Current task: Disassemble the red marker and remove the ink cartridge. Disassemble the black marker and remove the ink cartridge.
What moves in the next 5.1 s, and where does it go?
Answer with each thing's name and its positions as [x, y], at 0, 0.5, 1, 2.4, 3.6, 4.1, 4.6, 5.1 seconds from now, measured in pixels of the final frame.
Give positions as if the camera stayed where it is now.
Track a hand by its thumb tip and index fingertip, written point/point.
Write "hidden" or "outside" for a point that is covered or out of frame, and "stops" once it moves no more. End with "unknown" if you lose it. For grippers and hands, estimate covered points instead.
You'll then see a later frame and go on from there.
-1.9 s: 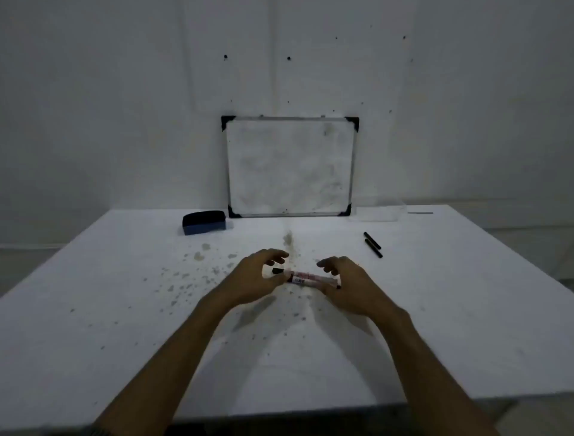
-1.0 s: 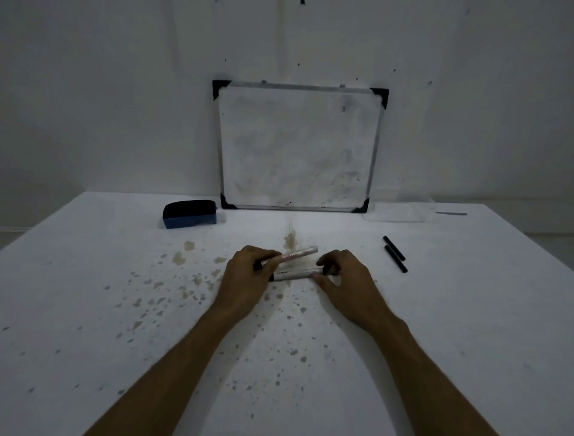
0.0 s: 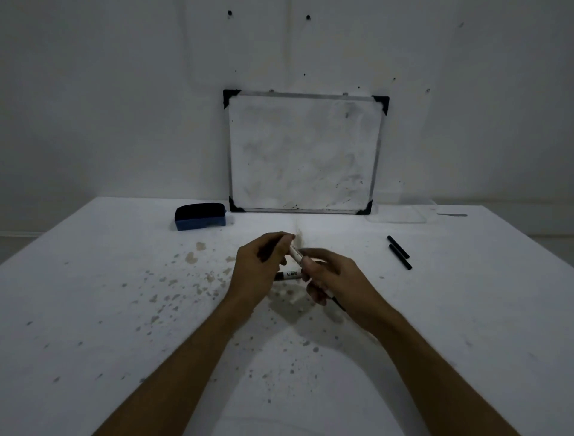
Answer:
red-labelled white marker: [314, 274] [342, 248] [341, 249] [367, 253] [295, 261] [311, 253] [346, 249] [355, 247]
white marker end plug: hidden hidden hidden [250, 240] [255, 264] stops
left hand: [286, 236]/[293, 234] [314, 258]/[315, 260] [317, 263]/[316, 262] [239, 229]/[251, 256] [281, 256]/[318, 254] [279, 251]/[314, 253] [298, 260]/[310, 268] [300, 265]/[304, 259]
right hand: [305, 256]/[296, 253] [327, 240]/[315, 258] [324, 241]/[316, 260] [355, 239]/[343, 248] [276, 279]/[279, 279] [281, 270]/[292, 272] [323, 244]/[323, 255] [347, 259]/[355, 258]

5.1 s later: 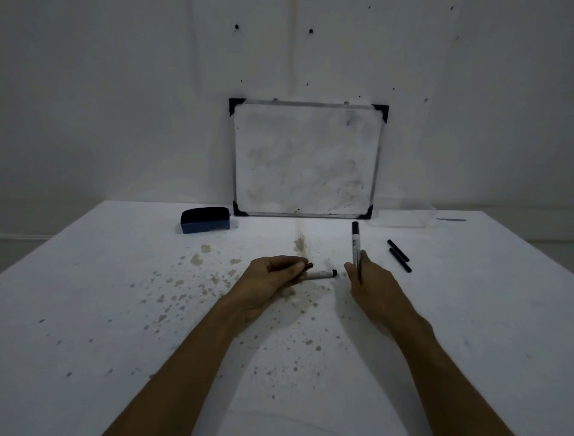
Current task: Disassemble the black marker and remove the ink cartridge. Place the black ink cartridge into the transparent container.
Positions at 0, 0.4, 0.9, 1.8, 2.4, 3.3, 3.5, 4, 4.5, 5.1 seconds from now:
red-labelled white marker: [356, 250] [344, 271] [351, 284] [351, 284] [351, 284] [351, 284] [356, 278] [325, 259] [305, 295] [303, 296]
black ink cartridge: [298, 271] [306, 272] [356, 263] [417, 204] [405, 216] stops
black ink cartridge: [400, 261] [400, 261] [400, 261] [400, 261] [400, 261] [394, 252] [383, 240] [372, 247] [346, 247] [340, 258]
left hand: [302, 267]/[307, 261] [305, 264]/[308, 264] [342, 256]/[349, 259] [409, 203]/[404, 200] [430, 198]/[416, 194] [352, 293]/[367, 270] [360, 283]/[365, 276] [345, 234]/[346, 240] [318, 273]/[325, 291] [321, 276]/[331, 268]
right hand: [348, 261]/[356, 260] [343, 276]/[351, 262] [363, 257]/[355, 257] [426, 243]/[440, 236] [437, 246]/[434, 238] [407, 262]/[408, 266] [397, 254]/[398, 256] [393, 247]/[385, 244] [351, 242]/[346, 248] [350, 251]/[343, 258]

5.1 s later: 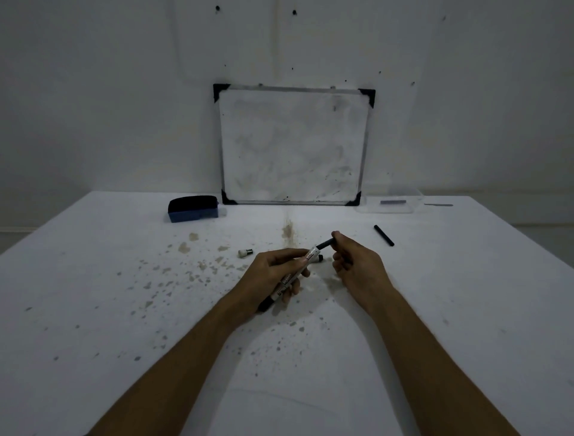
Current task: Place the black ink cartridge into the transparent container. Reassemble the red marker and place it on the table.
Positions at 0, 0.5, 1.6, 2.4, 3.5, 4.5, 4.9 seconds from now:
red-labelled white marker: [288, 280] [288, 275] [205, 246] [271, 251] [264, 263] [308, 224] [339, 220]
white marker end plug: [245, 253] [245, 253] [243, 246] [304, 228] [289, 238] hidden hidden
black ink cartridge: [326, 244] [313, 238] hidden hidden hidden hidden hidden
left hand: [304, 260]/[314, 252] [297, 250]/[309, 245] [212, 221]/[216, 218] [278, 242]/[283, 231] [274, 243]/[283, 257] [301, 200]/[310, 210] [293, 233]/[291, 226]
right hand: [334, 236]/[329, 243] [319, 233]/[315, 225] [238, 244]/[242, 242] [311, 221]/[303, 221] [295, 235]/[287, 232] [311, 227]/[313, 227] [342, 225]/[346, 232]

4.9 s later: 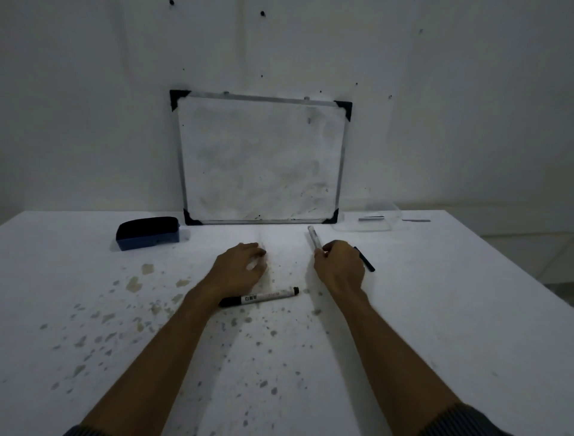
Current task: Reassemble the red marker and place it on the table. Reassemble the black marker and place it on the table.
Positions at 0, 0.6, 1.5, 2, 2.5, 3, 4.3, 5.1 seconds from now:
black-labelled white marker: [260, 298] [260, 298] [257, 289] [262, 289] [277, 290] [265, 297] [225, 277] [248, 288]
black marker end cap: [296, 290] [296, 290] [293, 272] [290, 271] hidden hidden [304, 271] [277, 288]
left hand: [265, 260]/[264, 251] [258, 261]/[263, 253] [256, 282]/[255, 277] [266, 282]/[269, 269] [275, 289]/[278, 276] [269, 288]/[272, 281] [235, 259]/[246, 271] [260, 278]/[259, 263]
right hand: [320, 250]/[324, 257] [315, 258]/[325, 253] [280, 269]/[283, 253] [287, 252]/[290, 291] [290, 248]/[292, 288] [278, 256]/[285, 299] [304, 250]/[304, 282] [285, 258]/[281, 256]

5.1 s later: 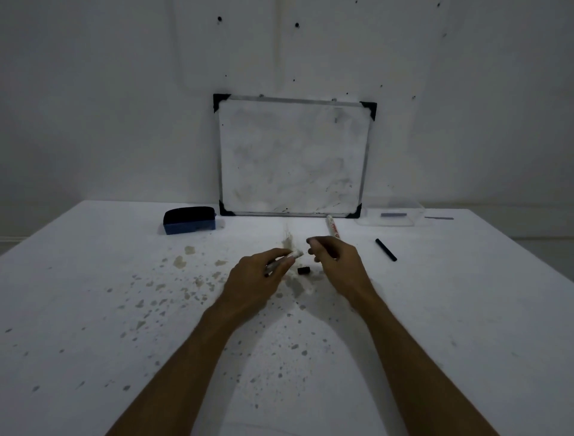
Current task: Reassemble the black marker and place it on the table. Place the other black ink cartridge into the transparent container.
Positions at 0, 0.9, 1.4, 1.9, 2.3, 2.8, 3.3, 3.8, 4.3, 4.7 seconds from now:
black-labelled white marker: [283, 262] [303, 257] [298, 253] [256, 237] [268, 249] [264, 262] [260, 274] stops
black ink cartridge: hidden hidden hidden [305, 248] [319, 242] [356, 252] [412, 230] [389, 203] [388, 222] [388, 222]
left hand: [291, 256]/[289, 246] [314, 255]/[316, 257] [306, 248]/[307, 253] [257, 228]/[269, 240] [272, 249]/[268, 262] [308, 264]/[295, 248] [377, 265]/[367, 250] [376, 264]/[366, 246] [376, 266]/[367, 249] [368, 246]/[368, 236]
right hand: [314, 241]/[309, 240] [330, 248]/[299, 247] [328, 244]/[301, 242] [310, 248]/[299, 249] [327, 250]/[324, 249] [367, 257]/[362, 259] [419, 237]/[418, 237] [397, 204]/[395, 202] [394, 202]/[393, 199] [392, 241]/[388, 233]

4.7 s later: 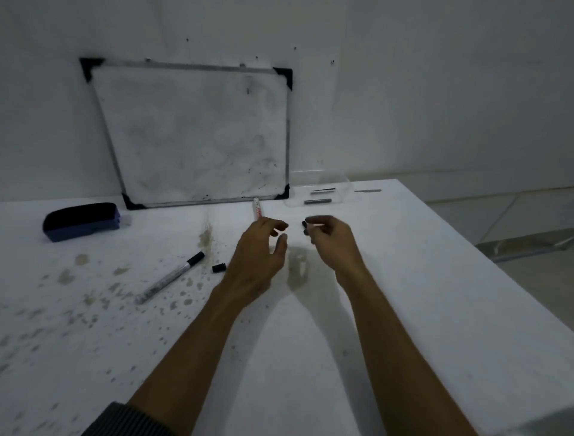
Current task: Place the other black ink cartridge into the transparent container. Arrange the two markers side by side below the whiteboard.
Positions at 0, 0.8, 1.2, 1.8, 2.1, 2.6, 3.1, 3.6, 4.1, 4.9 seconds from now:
black-labelled white marker: [170, 278] [176, 265] [208, 251] [246, 268] [250, 263] [200, 252] [213, 264] [216, 269] [186, 245] [195, 255]
black marker end cap: [219, 268] [219, 268] [219, 268] [219, 268] [219, 268] [219, 268] [219, 268] [219, 268] [219, 268] [239, 237]
black ink cartridge: [307, 228] [307, 228] [307, 228] [307, 228] [310, 234] [256, 226] [260, 240] [253, 244] hidden hidden
left hand: [285, 235]/[286, 224] [168, 272]/[168, 271] [169, 252]/[171, 239] [247, 250]/[258, 255] [249, 250]/[256, 270] [201, 252]/[203, 236] [209, 265]/[216, 252] [216, 264]/[222, 254] [176, 241]/[189, 239] [190, 256]/[202, 249]
right hand: [311, 226]/[306, 219] [210, 274]/[219, 244] [207, 264]/[214, 252] [309, 237]/[320, 229] [313, 237]/[318, 238] [268, 229]/[265, 226] [264, 238]/[263, 235] [257, 237]/[263, 228] [225, 255]/[219, 234] [244, 239]/[244, 233]

